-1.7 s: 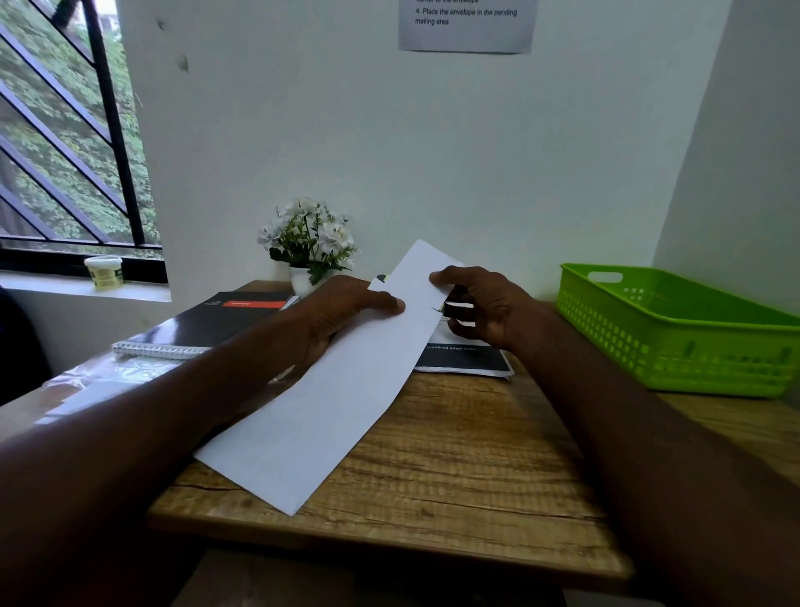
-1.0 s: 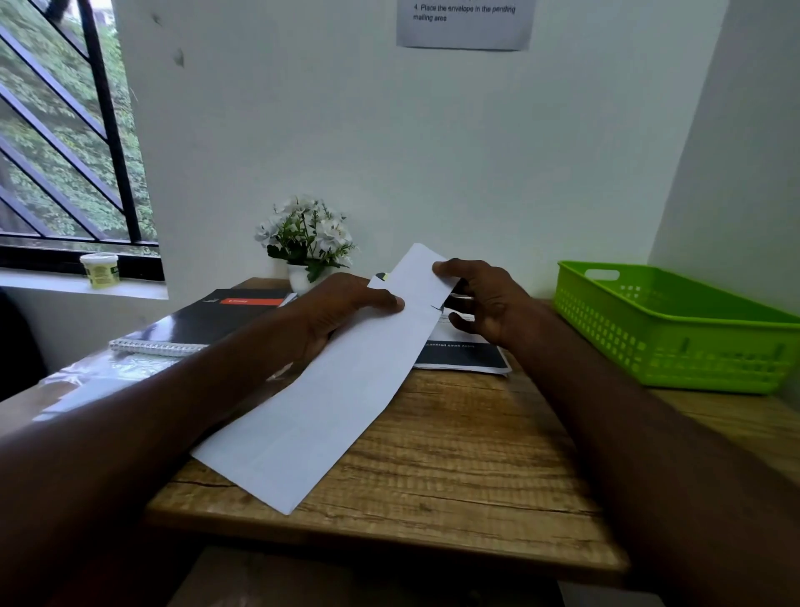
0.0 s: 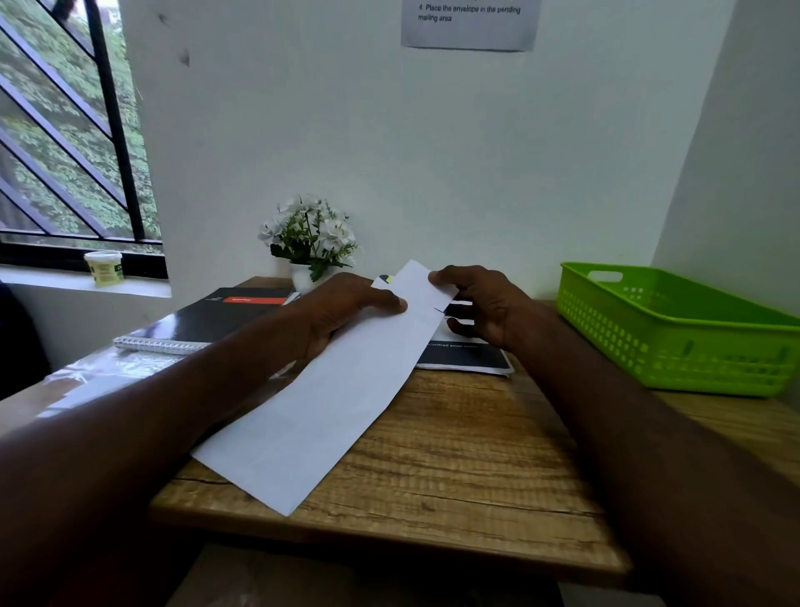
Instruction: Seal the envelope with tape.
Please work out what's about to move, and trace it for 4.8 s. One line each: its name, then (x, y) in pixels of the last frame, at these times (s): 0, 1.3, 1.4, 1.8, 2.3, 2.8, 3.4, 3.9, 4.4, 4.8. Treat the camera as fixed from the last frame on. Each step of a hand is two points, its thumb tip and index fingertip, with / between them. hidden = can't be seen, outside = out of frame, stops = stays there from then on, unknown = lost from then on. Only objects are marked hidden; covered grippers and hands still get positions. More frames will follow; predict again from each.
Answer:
long white envelope: (339, 390) (341, 391) (341, 392) (349, 386) (344, 385) (347, 380) (345, 382) (346, 384) (364, 383) (355, 388)
left hand: (404, 309)/(399, 310) (405, 306)/(403, 307) (405, 304)/(406, 309) (390, 285)/(393, 297) (395, 283)/(392, 297) (384, 278)/(384, 291) (387, 277)/(389, 290) (390, 276)/(391, 292) (383, 291)/(390, 284) (378, 279)/(386, 277)
right hand: (430, 281)/(436, 282) (418, 287)/(416, 284) (418, 290)/(415, 284) (423, 288)/(422, 281) (425, 291)/(423, 279) (422, 286)/(412, 283) (419, 259)/(410, 292) (426, 248)/(419, 299) (416, 295)/(410, 280) (408, 289)/(405, 285)

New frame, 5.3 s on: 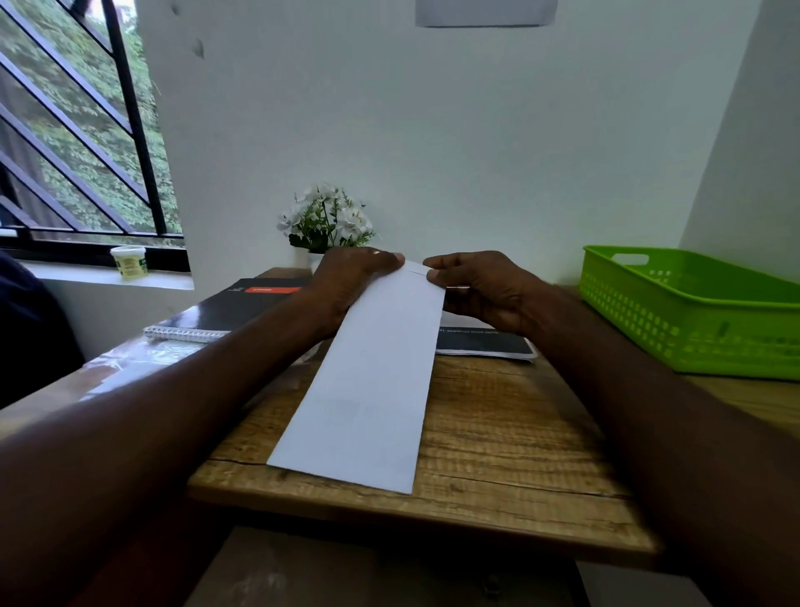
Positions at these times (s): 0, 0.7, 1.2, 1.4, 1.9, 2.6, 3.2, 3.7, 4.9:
long white envelope: (376, 369) (385, 382) (389, 376) (379, 376) (396, 366) (401, 371) (415, 367) (400, 324) (390, 411)
left hand: (401, 265)/(395, 270) (409, 268)/(404, 278) (410, 253)/(406, 267) (401, 261)/(396, 267) (395, 256)/(389, 266) (410, 240)/(403, 264) (395, 265)/(388, 267) (341, 241)/(335, 249) (358, 391)/(382, 356)
right hand: (430, 281)/(423, 269) (422, 280)/(416, 267) (423, 273)/(419, 258) (424, 272)/(423, 260) (440, 244)/(441, 253) (424, 268)/(420, 254) (434, 263)/(428, 268) (389, 307)/(394, 304) (385, 376)/(375, 365)

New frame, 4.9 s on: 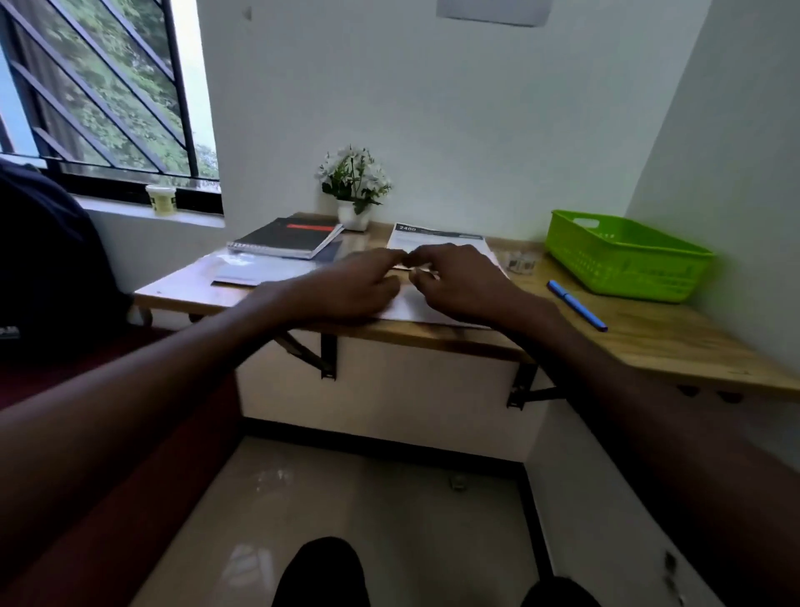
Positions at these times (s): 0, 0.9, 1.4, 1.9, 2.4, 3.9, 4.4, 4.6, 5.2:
long white envelope: (410, 304) (454, 307) stops
small clear tape dispenser: (521, 260) (521, 260) (521, 260) (521, 260) (521, 260) (491, 228) stops
left hand: (397, 282)/(408, 267) (406, 299)/(412, 276) (411, 306)/(407, 281) (425, 293)/(426, 283) (450, 241)/(447, 241) (477, 225)/(481, 217) (480, 227)/(477, 216) (480, 227)/(479, 214) (478, 222)/(479, 208)
right hand: (414, 273)/(405, 271) (416, 295)/(417, 280) (492, 304)/(497, 286) (496, 298)/(501, 299) (529, 231)/(525, 236) (503, 242)/(498, 233) (493, 234)/(491, 231) stops

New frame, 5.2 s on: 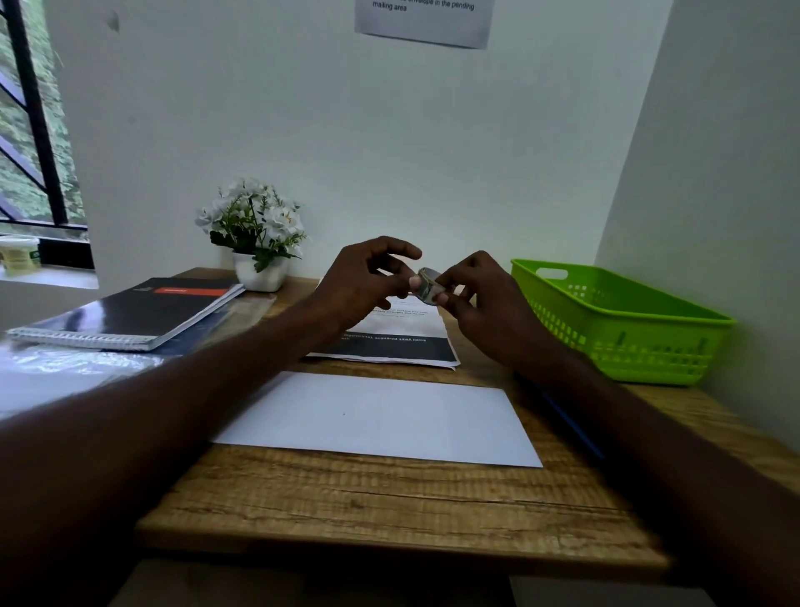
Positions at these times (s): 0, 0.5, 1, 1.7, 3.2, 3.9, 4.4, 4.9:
left hand: (416, 279)/(417, 260) (416, 276)/(410, 268) (430, 274)/(416, 284) (416, 288)/(411, 294) (427, 302)/(432, 294) (425, 306)/(430, 301) (419, 306)/(423, 305) (412, 287)/(403, 293)
right hand: (438, 297)/(436, 292) (435, 294)/(432, 291) (434, 293)/(436, 289) (478, 331)/(492, 323) (434, 281)/(432, 295) (440, 283)/(450, 291) (441, 283)/(455, 293) (471, 278)/(470, 283)

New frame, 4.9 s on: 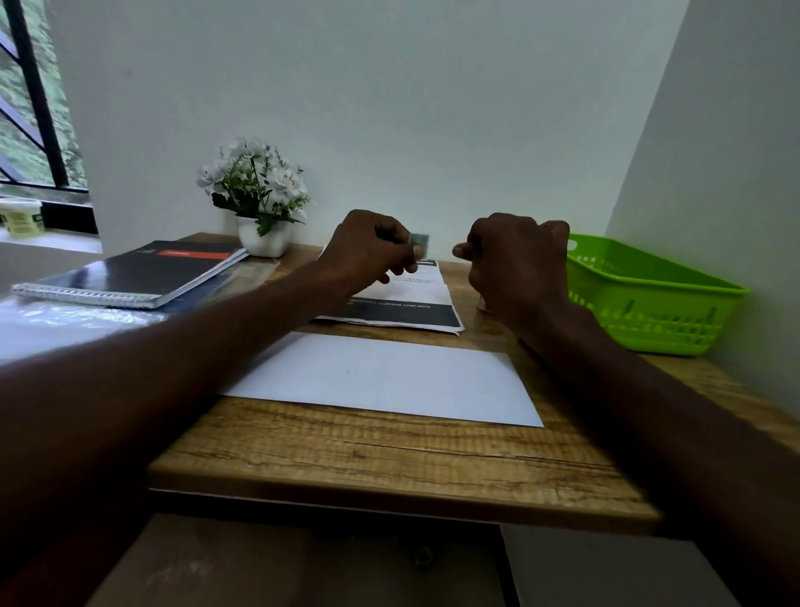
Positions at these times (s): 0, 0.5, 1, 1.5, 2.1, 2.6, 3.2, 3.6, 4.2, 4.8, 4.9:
small piece of clear tape: (419, 245) (431, 224) (438, 234) (436, 243) (433, 240) (441, 243) (439, 238) (438, 241) (446, 244) (440, 242) (440, 241)
left hand: (417, 252)/(408, 258) (432, 232)/(431, 232) (440, 241)/(440, 243) (441, 246)/(442, 228) (433, 245)/(435, 242) (435, 237)/(436, 238) (437, 235)/(431, 238) (441, 236)/(427, 242) (411, 226)/(405, 230) (416, 215)/(413, 245) (425, 226)/(420, 236)
right hand: (478, 244)/(477, 249) (440, 231)/(446, 231) (439, 234)/(447, 241) (434, 239)/(446, 262) (433, 231)/(447, 246) (440, 235)/(442, 242) (446, 229)/(443, 238) (446, 236)/(443, 243) (461, 239)/(457, 247) (453, 236)/(449, 246) (454, 234)/(449, 245)

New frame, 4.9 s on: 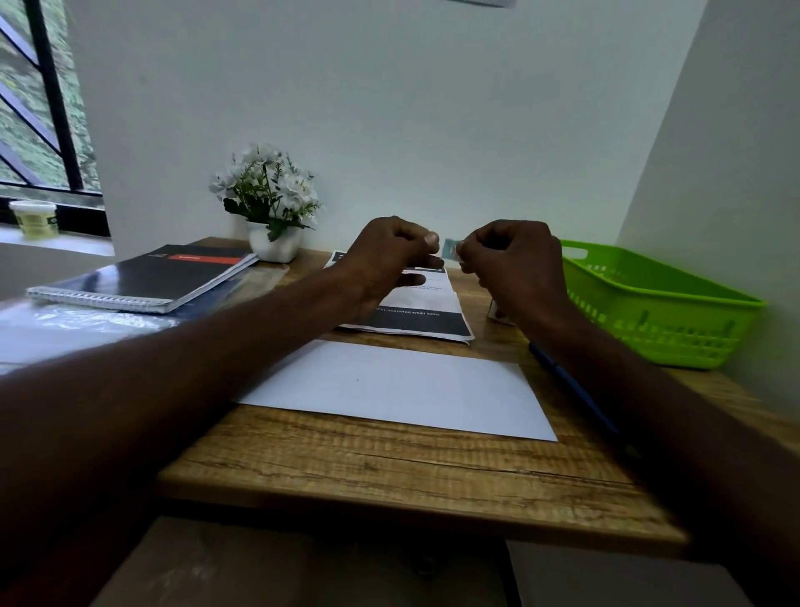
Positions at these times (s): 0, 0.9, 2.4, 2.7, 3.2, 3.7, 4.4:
small piece of clear tape: (451, 249) (448, 240) (455, 238) (454, 238) (451, 240) (461, 236) (448, 247)
left hand: (436, 234)/(431, 244) (451, 253)/(447, 262) (454, 230)/(428, 265) (449, 243)/(450, 245) (449, 242)/(442, 256) (435, 243)/(428, 256) (449, 241)/(435, 249)

